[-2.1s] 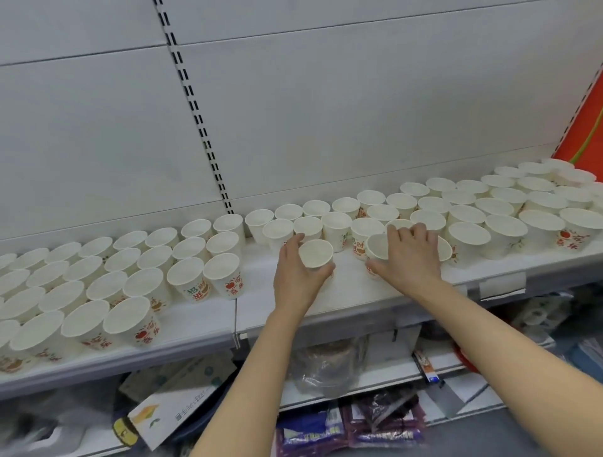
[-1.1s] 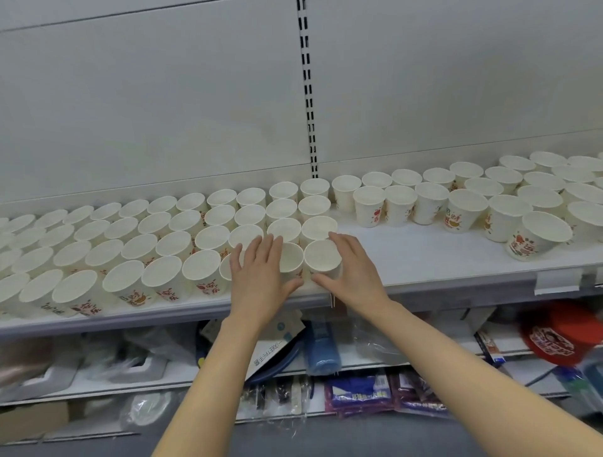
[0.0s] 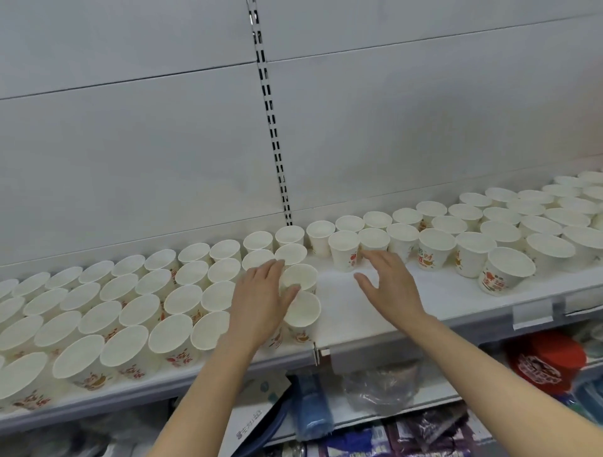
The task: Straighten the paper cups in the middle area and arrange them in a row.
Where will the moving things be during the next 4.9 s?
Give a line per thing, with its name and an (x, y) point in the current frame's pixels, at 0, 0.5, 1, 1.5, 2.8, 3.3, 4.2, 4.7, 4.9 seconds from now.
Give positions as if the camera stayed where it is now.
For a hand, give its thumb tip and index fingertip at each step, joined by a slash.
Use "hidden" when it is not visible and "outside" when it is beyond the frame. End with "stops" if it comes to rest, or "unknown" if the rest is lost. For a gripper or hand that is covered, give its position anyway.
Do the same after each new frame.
white paper cup with red print: (344, 249) (345, 251) (340, 267) (340, 267) (329, 250) (324, 248) stops
white paper cup with red print: (374, 242) (371, 243) (377, 259) (377, 259) (356, 247) stops
white paper cup with red print: (402, 239) (402, 239) (402, 239) (402, 239) (402, 239) (401, 242) (346, 282) (340, 280) (341, 278)
white paper cup with red print: (506, 269) (506, 269) (506, 269) (506, 269) (506, 269) (501, 268) (402, 280) (380, 274) (370, 274)
left hand: (298, 281)/(283, 259) (347, 253)/(343, 256) (332, 228)/(328, 226) (320, 233)/(319, 234) (341, 252)/(334, 245) (403, 244)/(401, 234) (344, 280)/(342, 281) (347, 285)/(347, 276) (346, 279)/(341, 271)
right hand: (358, 273)/(362, 251) (374, 258)/(375, 254) (351, 222)/(351, 219) (343, 232)/(345, 236) (355, 254)/(357, 246) (483, 270)/(485, 260) (417, 286)/(418, 284) (374, 286)/(377, 272) (366, 284)/(369, 265)

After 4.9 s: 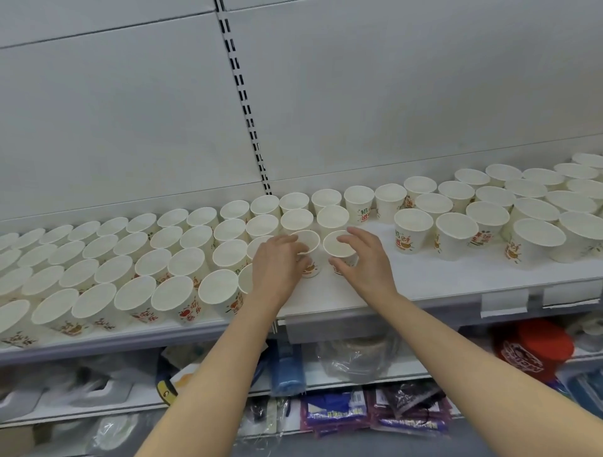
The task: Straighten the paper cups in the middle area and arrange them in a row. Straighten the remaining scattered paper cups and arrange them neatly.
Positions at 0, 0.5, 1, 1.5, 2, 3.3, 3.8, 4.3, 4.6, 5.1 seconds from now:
white paper cup with red print: (413, 230) (413, 230) (412, 229) (395, 238) (307, 282) (316, 279) stops
white paper cup with red print: (455, 235) (455, 235) (452, 234) (447, 237) (369, 269) (338, 283) stops
white paper cup with red print: (433, 204) (433, 204) (433, 204) (433, 204) (433, 204) (433, 204) (433, 204) (433, 204) (433, 204) (420, 214)
left hand: (310, 254)/(307, 246) (303, 252)/(303, 245) (409, 239)/(404, 221) (394, 240)/(396, 241) (305, 285)/(306, 283) (349, 220)/(349, 212) (360, 202)/(362, 202) (359, 199)/(360, 197) (403, 197)/(402, 189) (412, 214)/(414, 213)
right hand: (332, 261)/(338, 241) (331, 257)/(343, 230) (456, 243)/(463, 227) (456, 244)/(458, 239) (386, 282)/(389, 277) (409, 220)/(404, 217) (394, 201)/(392, 203) (385, 201)/(385, 200) (426, 180)/(424, 181) (454, 196)/(456, 197)

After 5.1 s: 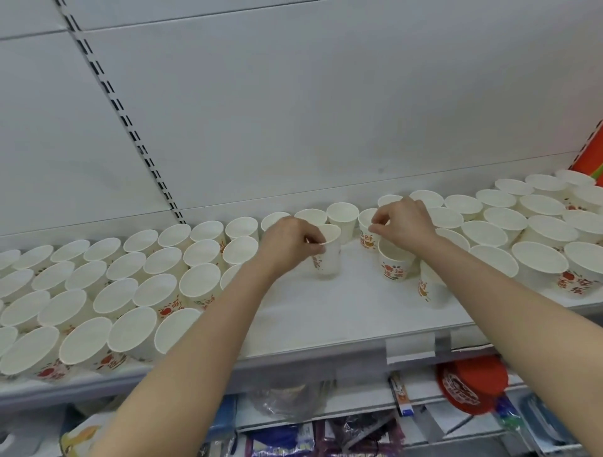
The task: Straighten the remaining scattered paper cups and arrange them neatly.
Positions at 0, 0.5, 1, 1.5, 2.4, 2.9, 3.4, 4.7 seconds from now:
white paper cup with red print: (326, 249) (288, 260) (282, 255) (281, 253) (280, 252) (276, 252) (278, 252) (277, 245)
white paper cup with red print: (371, 229) (344, 228) (319, 251) (320, 250) (319, 250) (313, 249) (312, 250) (313, 243)
white paper cup with red print: (397, 260) (397, 260) (397, 260) (397, 260) (397, 260) (397, 260) (397, 260) (355, 273)
white paper cup with red print: (433, 285) (433, 285) (433, 285) (433, 285) (433, 285) (433, 285) (433, 285) (444, 279)
left hand: (320, 247)/(322, 246) (291, 260)/(291, 259) (270, 258)/(277, 256) (276, 258)/(279, 257) (281, 256)/(282, 249) (275, 261)/(277, 248) (273, 255)/(278, 253) (344, 278)/(345, 274)
right hand: (371, 226)/(374, 226) (353, 230)/(352, 231) (326, 257)/(323, 245) (324, 254)/(320, 250) (320, 246)/(316, 240) (327, 251)/(315, 248) (312, 253)/(311, 253) (442, 284)/(447, 275)

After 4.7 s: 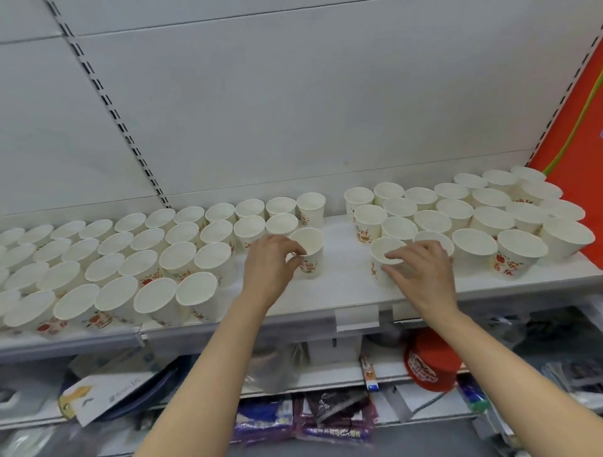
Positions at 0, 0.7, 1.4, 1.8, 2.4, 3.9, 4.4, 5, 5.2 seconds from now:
white paper cup with red print: (307, 251) (258, 264) (254, 261) (254, 262) (248, 254) stops
white paper cup with red print: (387, 258) (305, 259) (290, 255) (285, 255) stops
white paper cup with red print: (399, 231) (399, 231) (399, 231) (399, 231) (398, 238) (267, 277) (255, 285) stops
white paper cup with red print: (434, 244) (434, 244) (434, 244) (434, 244) (434, 244) (339, 273) (298, 280) (287, 286) (285, 283)
left hand: (301, 257)/(303, 253) (260, 283)/(260, 263) (245, 262)/(246, 262) (263, 257)/(262, 241) (393, 242)/(396, 230) (284, 284)/(246, 261) (271, 296)/(232, 269) (267, 296)/(255, 286) (267, 307)/(254, 288)
right hand: (385, 263)/(391, 256) (318, 266)/(307, 261) (278, 262)/(287, 240) (283, 257)/(300, 228) (443, 276)/(448, 254) (326, 287)/(345, 248) (282, 298)/(310, 258) (268, 301)/(302, 257) (296, 301)/(325, 259)

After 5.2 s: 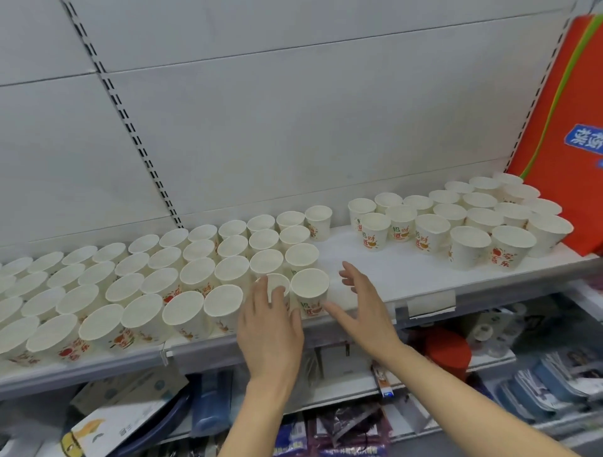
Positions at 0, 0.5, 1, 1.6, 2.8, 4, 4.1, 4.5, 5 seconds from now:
white paper cup with red print: (375, 230) (377, 226) (351, 243) (342, 254) (333, 245) (335, 242) (335, 241) (332, 238) (331, 235)
white paper cup with red print: (362, 213) (362, 213) (364, 210) (356, 215) (349, 210) stops
white paper cup with red print: (468, 247) (468, 247) (468, 247) (468, 247) (465, 247) (360, 240) (362, 239) (354, 233) (358, 229)
left hand: (293, 310)/(279, 293) (382, 236)/(364, 213) (366, 245)/(344, 225) (328, 222)/(318, 204) (349, 250)/(342, 222) (341, 247)/(335, 211) (339, 247)/(332, 211) (334, 245)/(328, 215) (367, 239)/(354, 200)
right hand: (323, 301)/(344, 261) (406, 232)/(406, 211) (378, 208)/(373, 193) (353, 216)/(362, 199) (470, 257)/(467, 223) (354, 248)/(365, 220) (356, 252)/(365, 219) (349, 244)/(358, 215) (368, 241)/(387, 216)

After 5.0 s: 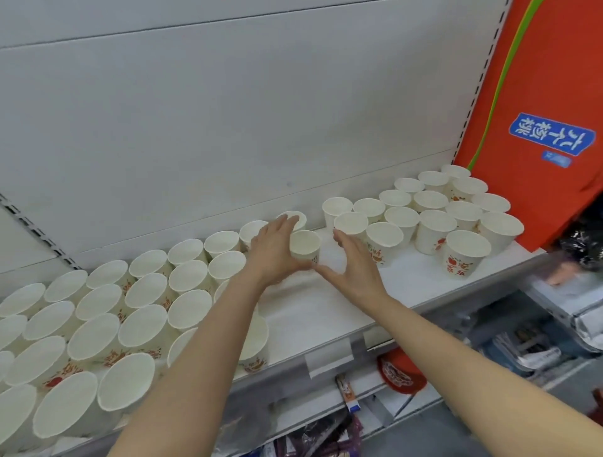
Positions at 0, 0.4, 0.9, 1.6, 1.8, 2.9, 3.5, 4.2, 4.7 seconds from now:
white paper cup with red print: (383, 242) (378, 242) (361, 269) (286, 287) (283, 287) hidden hidden hidden (283, 282)
white paper cup with red print: (465, 253) (465, 253) (463, 252) (351, 285) (332, 282) (322, 275) stops
white paper cup with red print: (351, 226) (351, 226) (351, 226) (351, 226) (351, 226) (349, 236) (353, 232) (300, 308) (295, 319)
white paper cup with red print: (401, 224) (401, 224) (401, 224) (401, 224) (401, 224) (401, 224) (397, 225) (350, 297) (333, 304)
left hand: (314, 262)/(296, 215) (371, 242)/(376, 229) (383, 277)/(376, 269) (305, 297)/(289, 258) (299, 304)/(282, 248) (341, 244)/(336, 217) (344, 235)/(342, 237) (310, 310)/(299, 314) (308, 336)/(293, 327)
right hand: (316, 264)/(335, 231) (440, 273)/(447, 254) (453, 265)/(471, 231) (345, 301)/(352, 260) (326, 299)/(332, 256) (393, 256)/(390, 246) (402, 225)/(399, 227) (364, 299)/(365, 299) (334, 323)/(334, 267)

